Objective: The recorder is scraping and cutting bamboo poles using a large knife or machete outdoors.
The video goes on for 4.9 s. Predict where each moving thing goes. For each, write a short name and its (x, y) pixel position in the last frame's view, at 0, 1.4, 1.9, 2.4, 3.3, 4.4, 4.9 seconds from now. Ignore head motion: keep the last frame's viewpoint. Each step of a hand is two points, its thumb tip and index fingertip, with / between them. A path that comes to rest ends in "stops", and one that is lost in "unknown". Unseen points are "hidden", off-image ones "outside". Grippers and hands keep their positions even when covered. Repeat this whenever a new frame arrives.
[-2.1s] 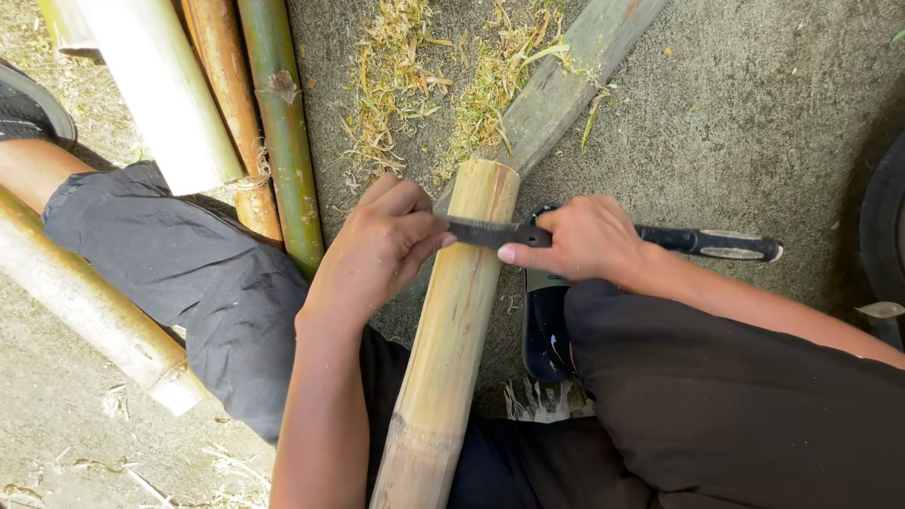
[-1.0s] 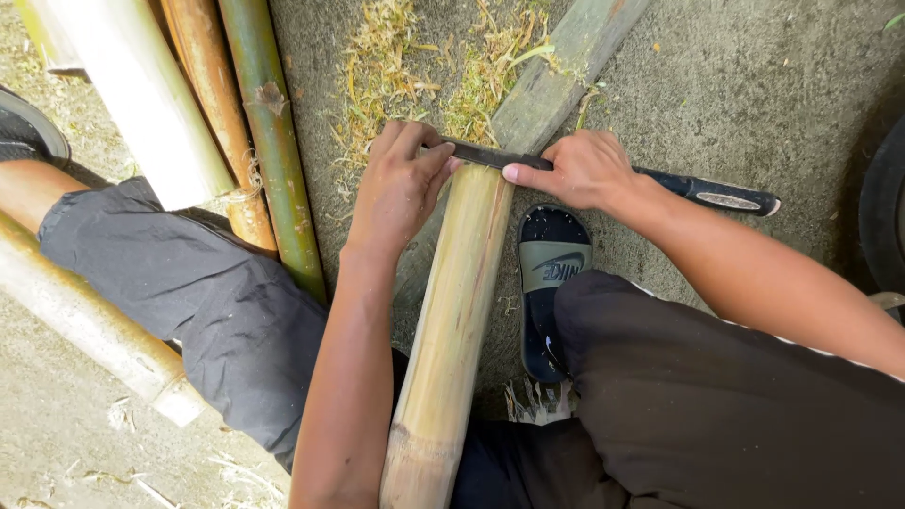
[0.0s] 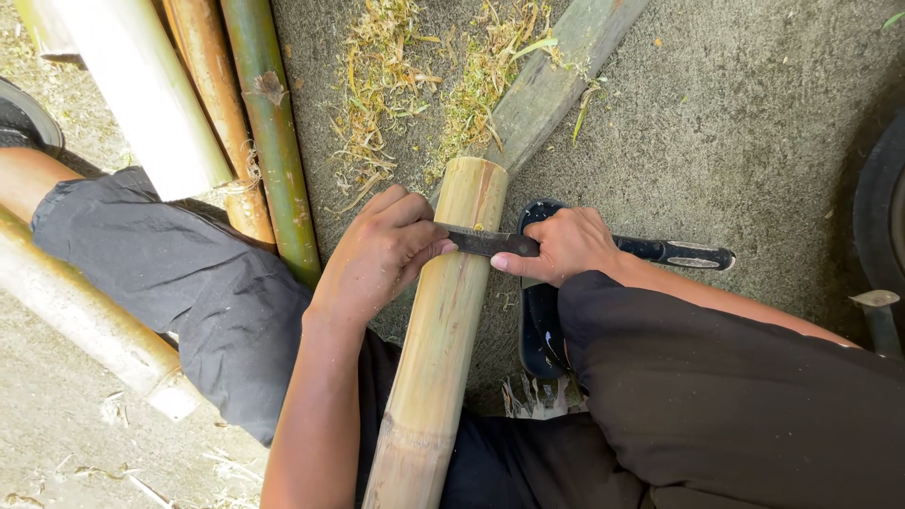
long knife with black handle: (523, 246) (520, 234) (518, 197) (527, 153) (522, 192) (521, 188) (523, 184)
left hand: (452, 250)/(439, 241) (450, 236)/(445, 227) (446, 193)/(437, 185) (449, 150)/(445, 138) (447, 191)/(442, 178) (440, 185)/(437, 172) (448, 177)/(441, 164)
right hand: (497, 267)/(551, 258) (494, 255)/(537, 250) (490, 216)/(518, 213) (499, 173)/(540, 172) (495, 212)/(538, 214) (492, 211)/(532, 209) (496, 202)/(537, 205)

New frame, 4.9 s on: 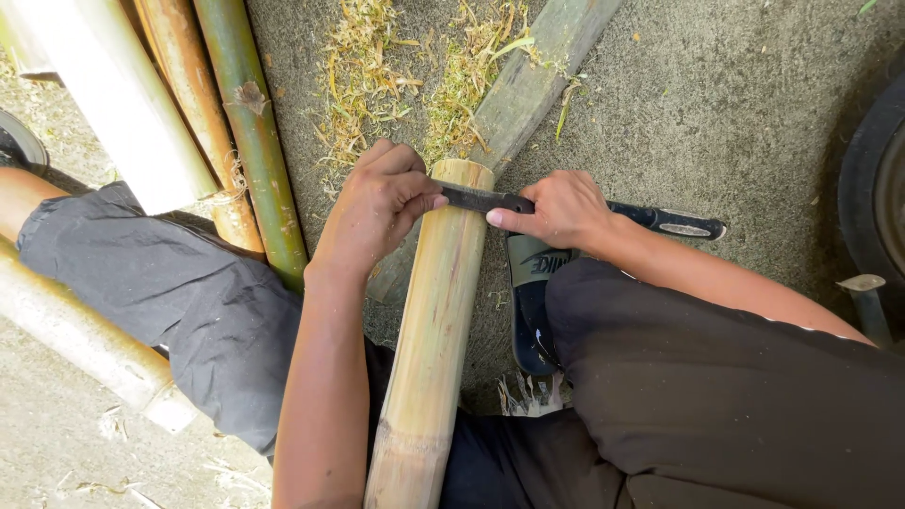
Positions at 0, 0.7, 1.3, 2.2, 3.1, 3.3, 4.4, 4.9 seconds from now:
long knife with black handle: (518, 205) (515, 231) (521, 173) (516, 209) (518, 247) (518, 234) (520, 223) (515, 196)
left hand: (442, 204)/(434, 192) (434, 236)/(425, 228) (444, 168)/(438, 156) (443, 203)/(438, 192) (439, 251)/(434, 240) (441, 234)/(439, 221) (446, 220)/(437, 210) (437, 192)/(429, 180)
right hand: (492, 222)/(535, 222) (489, 252)/(545, 245) (494, 191)/(535, 195) (490, 225)/(528, 231) (493, 268)/(544, 262) (494, 253)/(545, 249) (495, 240)/(541, 242) (488, 214)/(536, 215)

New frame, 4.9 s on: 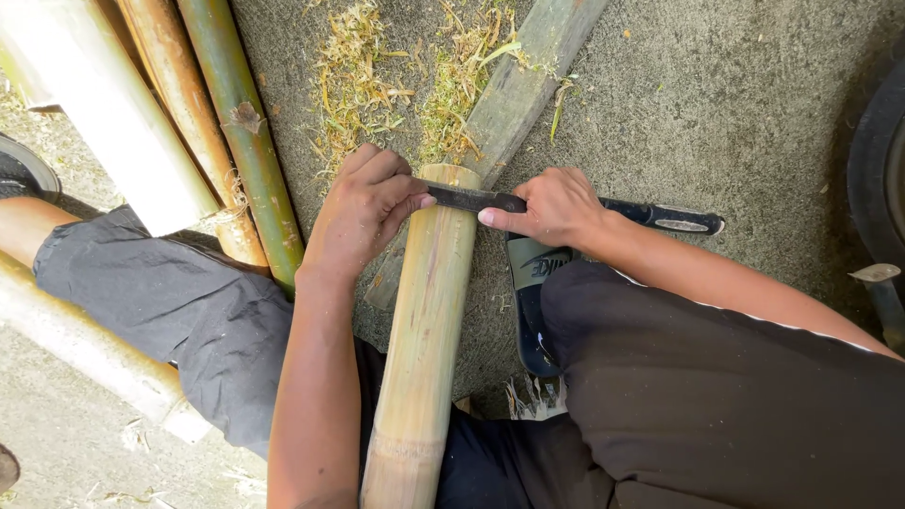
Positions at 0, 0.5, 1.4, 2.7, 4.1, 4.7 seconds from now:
long knife with black handle: (511, 204) (516, 178) (512, 170) (514, 197) (525, 227) (525, 176)
left hand: (430, 204)/(422, 192) (435, 174)/(422, 166) (435, 165)/(424, 155) (427, 201)/(415, 189) (456, 224)/(440, 212) (455, 167)/(441, 160)
right hand: (486, 221)/(536, 220) (491, 201)/(547, 202) (488, 188)/(540, 195) (490, 220)/(548, 218) (501, 243)/(550, 244) (499, 190)/(549, 199)

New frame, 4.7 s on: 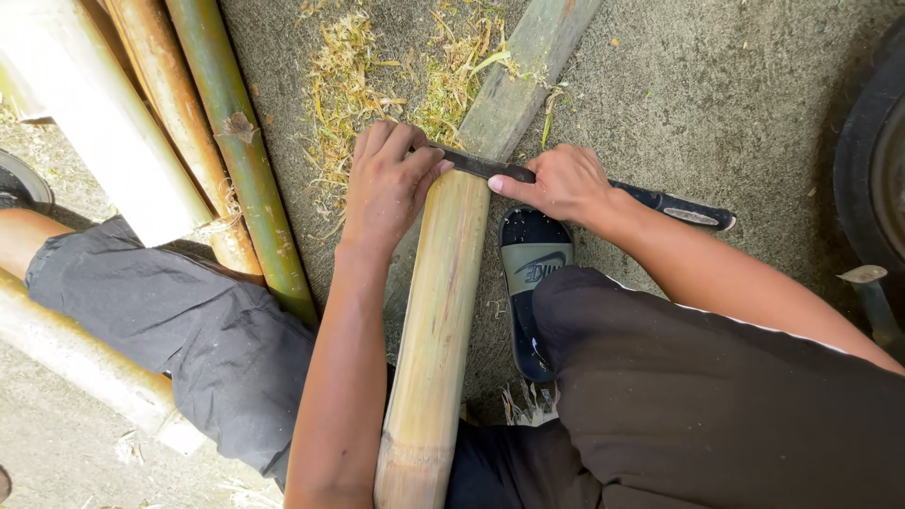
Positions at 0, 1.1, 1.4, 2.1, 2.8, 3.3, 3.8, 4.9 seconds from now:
long knife with black handle: (519, 174) (521, 188) (516, 227) (514, 170) (518, 185) (519, 209) (514, 180) (520, 183)
left hand: (449, 166)/(435, 159) (451, 179)/(430, 176) (439, 231)/(422, 221) (444, 159)/(428, 151) (444, 179)/(428, 171) (442, 207)/(423, 198) (444, 174)/(422, 167) (447, 173)/(427, 166)
right hand: (493, 189)/(544, 197) (496, 206)/(546, 208) (493, 248)/(548, 240) (487, 184)/(532, 192) (493, 203)/(542, 206) (495, 231)/(542, 229) (490, 199)/(531, 200) (495, 201)/(532, 203)

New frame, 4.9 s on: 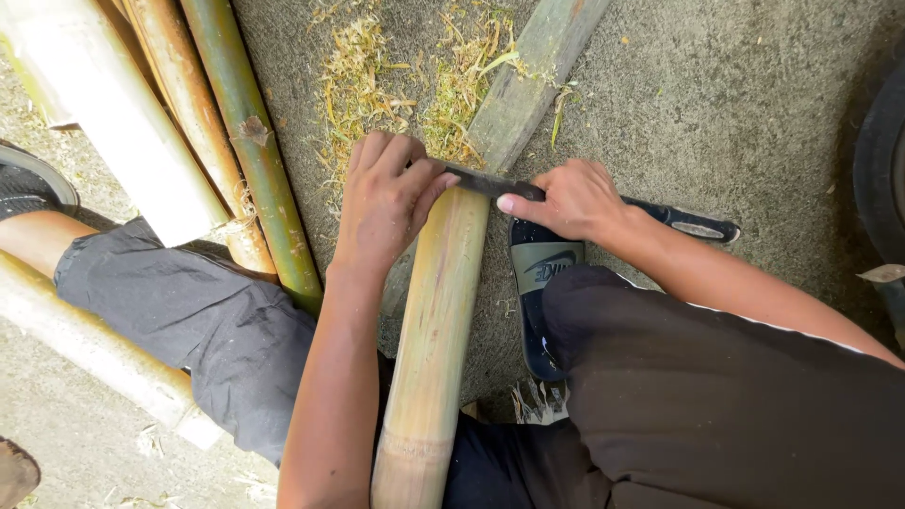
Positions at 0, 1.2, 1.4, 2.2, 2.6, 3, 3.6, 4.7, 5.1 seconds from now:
long knife with black handle: (529, 191) (523, 197) (521, 233) (517, 186) (524, 230) (526, 223) (524, 242) (522, 210) (517, 223)
left hand: (455, 180)/(435, 173) (448, 183)/(426, 177) (436, 237)/(417, 223) (437, 181)/(427, 171) (432, 236)/(425, 223) (439, 225)/(433, 210) (432, 243)/(426, 235) (429, 213)/(426, 197) (426, 226)/(420, 214)
right hand: (504, 207)/(542, 211) (496, 216)/(541, 218) (496, 255)/(558, 247) (491, 204)/(546, 209) (499, 253)/(555, 249) (501, 242)/(564, 244) (502, 262)/(554, 257) (496, 231)/(555, 228) (494, 241)/(545, 239)

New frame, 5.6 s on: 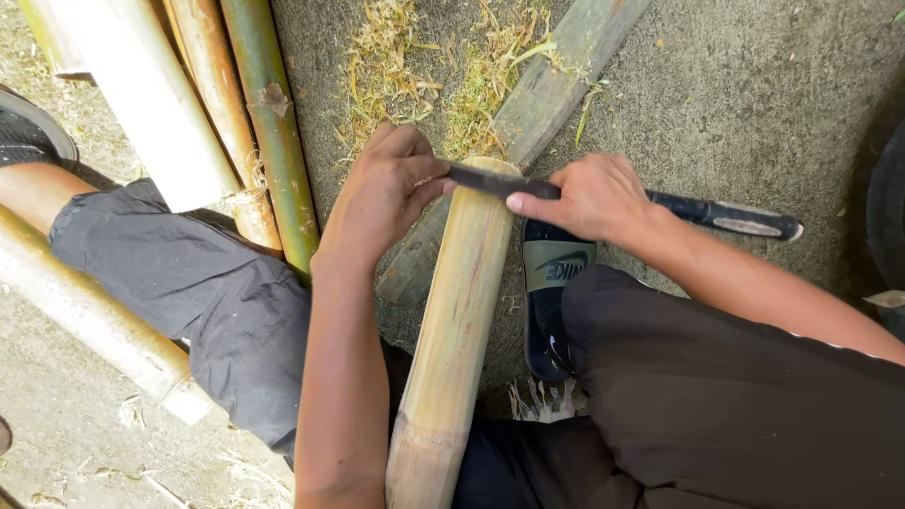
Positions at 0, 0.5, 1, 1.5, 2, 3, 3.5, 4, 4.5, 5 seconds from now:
long knife with black handle: (542, 189) (536, 219) (541, 180) (539, 212) (546, 226) (548, 229) (564, 160) (573, 217) (552, 239) (547, 230)
pale scraped bamboo pole: (451, 336) (451, 336) (451, 336) (451, 336) (451, 336) (451, 336) (451, 336) (452, 369) (450, 363) (448, 361)
left hand: (450, 190)/(448, 167) (434, 221)/(433, 207) (447, 176)/(445, 160) (441, 203)/(438, 190) (445, 224)/(440, 209) (446, 228)/(439, 215) (466, 175)/(445, 146) (507, 302)/(435, 244) (502, 299)/(426, 250) (500, 293)/(425, 248)
right hand: (513, 210)/(561, 215) (505, 241)/(571, 239) (509, 198)/(572, 205) (509, 229)/(574, 234) (516, 245)/(577, 248) (518, 249)/(589, 252) (534, 178)/(602, 193) (543, 234)/(604, 246) (524, 257)/(587, 262) (518, 252)/(577, 247)

